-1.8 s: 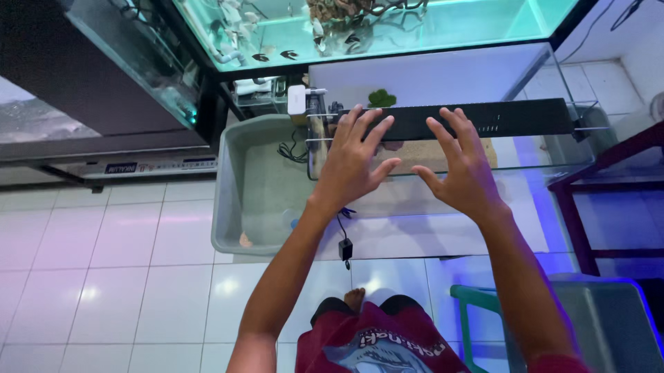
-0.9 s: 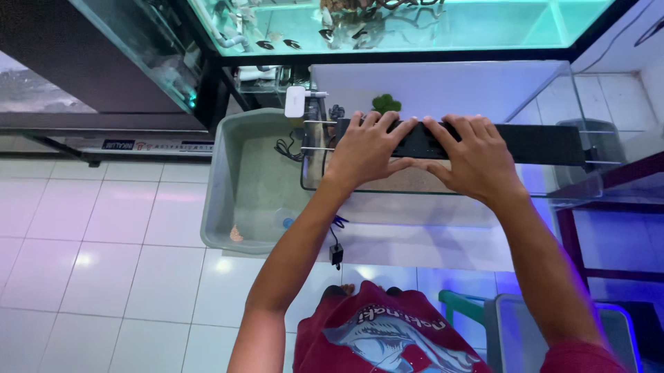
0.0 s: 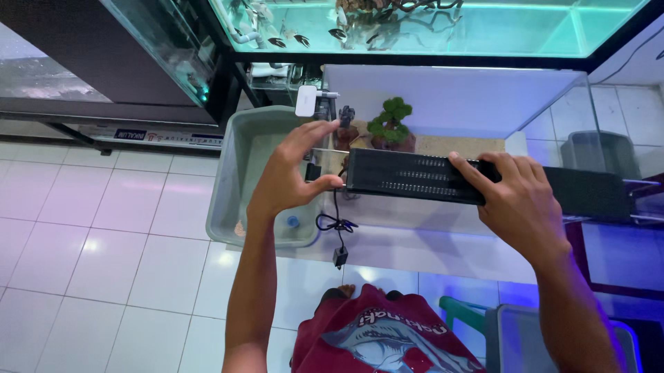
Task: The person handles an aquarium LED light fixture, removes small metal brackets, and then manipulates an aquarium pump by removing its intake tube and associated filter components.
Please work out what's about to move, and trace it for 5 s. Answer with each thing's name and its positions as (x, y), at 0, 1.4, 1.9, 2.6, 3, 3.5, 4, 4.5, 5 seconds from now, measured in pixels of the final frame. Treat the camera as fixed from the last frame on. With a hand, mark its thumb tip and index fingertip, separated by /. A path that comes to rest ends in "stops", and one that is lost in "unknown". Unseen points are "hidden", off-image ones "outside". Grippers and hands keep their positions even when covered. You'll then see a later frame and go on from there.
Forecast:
black LED light bar with power cord: (486, 184) (413, 261) (414, 270) (411, 363) (436, 342) (451, 315) (421, 324) (440, 341) (444, 338)
metal wire bracket with black clip: (324, 168) (291, 222) (308, 248) (311, 325) (326, 297) (331, 291) (334, 277) (353, 280) (357, 277)
metal wire bracket with black clip: (643, 201) (540, 307) (506, 306) hidden hidden hidden outside hidden hidden
left hand: (346, 188)/(340, 131) (350, 270)/(342, 235) (361, 274)/(363, 268) outside/(317, 313) (342, 345)/(326, 314) (368, 340)/(372, 326) (313, 306)/(348, 311) (271, 307)/(309, 310) (264, 316)/(300, 290)
right hand: (491, 198)/(456, 160) (423, 269)/(401, 238) (412, 278)/(394, 254) (444, 358)/(419, 331) (456, 353)/(437, 327) (453, 353)/(439, 329) (421, 337)/(421, 312) (454, 337)/(443, 314) (463, 337)/(447, 304)

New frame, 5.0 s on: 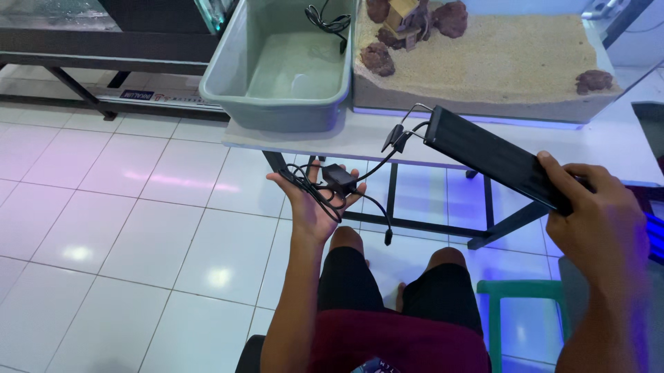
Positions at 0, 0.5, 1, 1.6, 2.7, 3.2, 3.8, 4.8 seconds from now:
black LED light bar with power cord: (555, 188) (540, 197) (452, 210) (425, 208) (411, 199) (398, 200) (383, 245) (408, 251)
metal wire bracket with black clip: (406, 127) (391, 132) (326, 160) (310, 153) (347, 103) (400, 73) (473, 157) (505, 168)
metal wire bracket with black clip: hidden hidden (582, 285) (556, 282) (469, 317) (391, 339) (291, 333) (297, 331)
left hand: (266, 183)/(319, 165) (355, 183)/(351, 162) (406, 206)/(383, 164) (372, 191)/(401, 174) (391, 174)/(392, 162) (384, 152)/(414, 159) (409, 202)/(426, 228) (448, 249)/(438, 190)
right hand: (570, 220)/(546, 159) (548, 227)/(523, 166) (460, 235)/(441, 192) (433, 240)/(418, 191) (404, 238)/(418, 178) (409, 228)/(429, 171) (513, 184)/(465, 159) (473, 210)/(477, 192)

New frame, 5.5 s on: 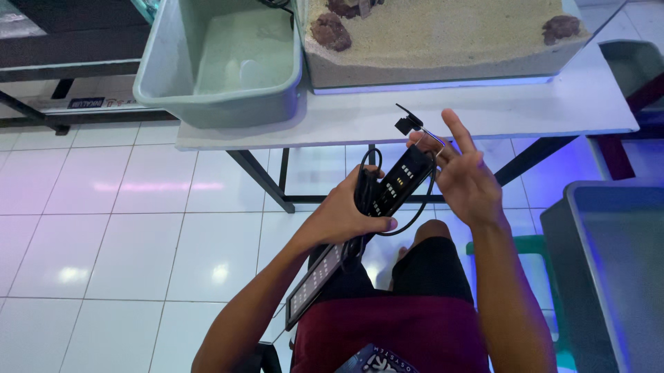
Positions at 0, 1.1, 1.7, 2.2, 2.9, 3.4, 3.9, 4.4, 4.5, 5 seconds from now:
black LED light bar with power cord: (358, 233) (337, 246) (338, 236) (348, 204) (361, 178) (390, 171) (383, 179) (363, 199) (364, 198) (339, 194)
metal wire bracket with black clip: (421, 131) (425, 106) (411, 112) (408, 103) stops
metal wire bracket with black clip: (272, 347) hidden hidden (301, 322) (405, 315) (455, 299) (478, 294) (496, 293) (497, 293) (485, 251)
left hand: (394, 232)/(385, 182) (374, 251)/(371, 205) (367, 238)/(366, 190) (373, 192)/(361, 149) (320, 133)/(322, 126) (314, 146)/(261, 139) (330, 158)/(322, 144) (271, 180)/(290, 139) (270, 186)/(288, 141) (256, 192)/(280, 153)
right hand: (484, 163)/(447, 118) (423, 118)/(452, 79) (403, 138)/(430, 77) (393, 186)/(409, 150) (369, 239)/(371, 191) (403, 229)/(405, 175) (415, 224)/(388, 191) (406, 232)/(377, 231) (405, 232)/(380, 231) (391, 226)/(385, 201)

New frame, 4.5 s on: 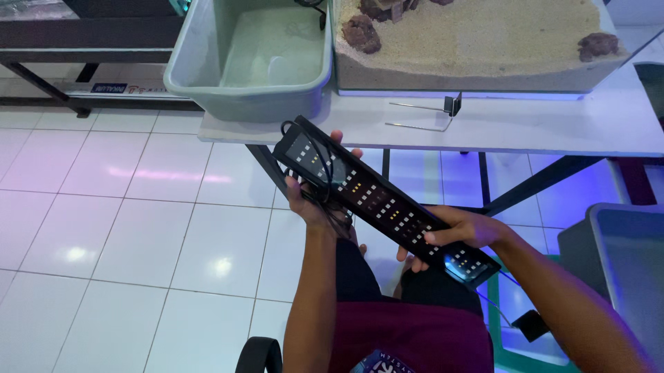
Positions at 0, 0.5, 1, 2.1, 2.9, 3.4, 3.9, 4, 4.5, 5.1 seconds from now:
black LED light bar with power cord: (384, 204) (359, 198) (316, 192) (293, 199) (285, 201) (301, 201) (305, 203) (308, 203) (313, 200) (319, 201)
metal wire bracket with black clip: (517, 312) (506, 267) (496, 208) (459, 194) (503, 171) (451, 126) (440, 126) (445, 129) (426, 125) (419, 125)
left hand: (291, 185)/(312, 141) (278, 190)/(304, 153) (229, 209)/(240, 165) (209, 217)/(215, 184) (207, 223)/(215, 192) (226, 217)/(241, 185) (234, 215)/(246, 185) (234, 213)/(247, 184) (241, 210)/(255, 180) (245, 208)/(260, 180)
right hand: (424, 241)/(396, 239) (408, 234)/(402, 209) (401, 229)/(395, 180) (430, 195)/(430, 178) (509, 166)/(494, 155) (472, 132)/(481, 118) (438, 137)/(460, 111) (441, 151)/(463, 121) (420, 141)/(445, 112) (410, 151)/(440, 123)

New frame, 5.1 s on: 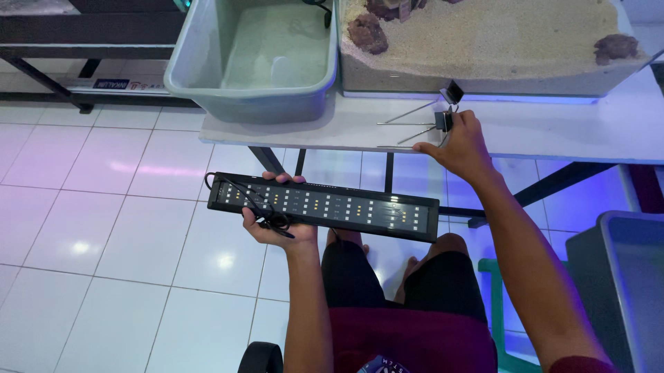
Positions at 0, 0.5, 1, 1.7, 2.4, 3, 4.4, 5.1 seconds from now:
black LED light bar with power cord: (323, 206) (330, 206) (335, 207) (331, 200) (358, 158) (388, 179) (434, 215) (481, 200)
metal wire bracket with black clip: (427, 128) (421, 116) stops
left hand: (247, 213)/(262, 184) (254, 212)/(271, 180) (260, 211)/(277, 180) (273, 195)/(291, 164) (343, 166)/(313, 152) (341, 165)/(324, 150) (457, 197)/(426, 154) (412, 197)/(405, 196)
right hand: (416, 154)/(449, 126) (417, 139)/(444, 126) (421, 136)/(445, 120) (405, 276)/(411, 207) (391, 241)/(421, 192) (418, 223)/(447, 198) (415, 234)/(412, 214) (446, 212)/(449, 201)

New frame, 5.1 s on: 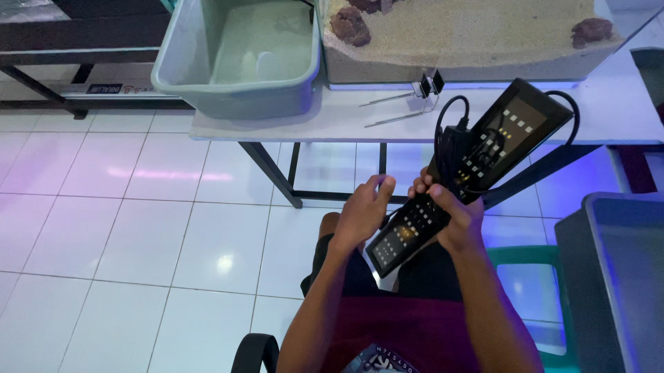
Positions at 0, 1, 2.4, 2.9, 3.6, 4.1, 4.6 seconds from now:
black LED light bar with power cord: (464, 181) (451, 190) (417, 207) (412, 204) (446, 213) (571, 235) outside
left hand: (397, 182)/(393, 184) (372, 170)/(374, 156) (370, 178)/(378, 143) (404, 172)/(408, 160) (433, 163)/(439, 155) (566, 180)/(565, 171) outside
right hand: (430, 195)/(433, 185) (416, 195)/(429, 182) (387, 225)/(427, 168) (385, 213)/(425, 162) (424, 245)/(462, 174) (543, 254)/(618, 204) outside

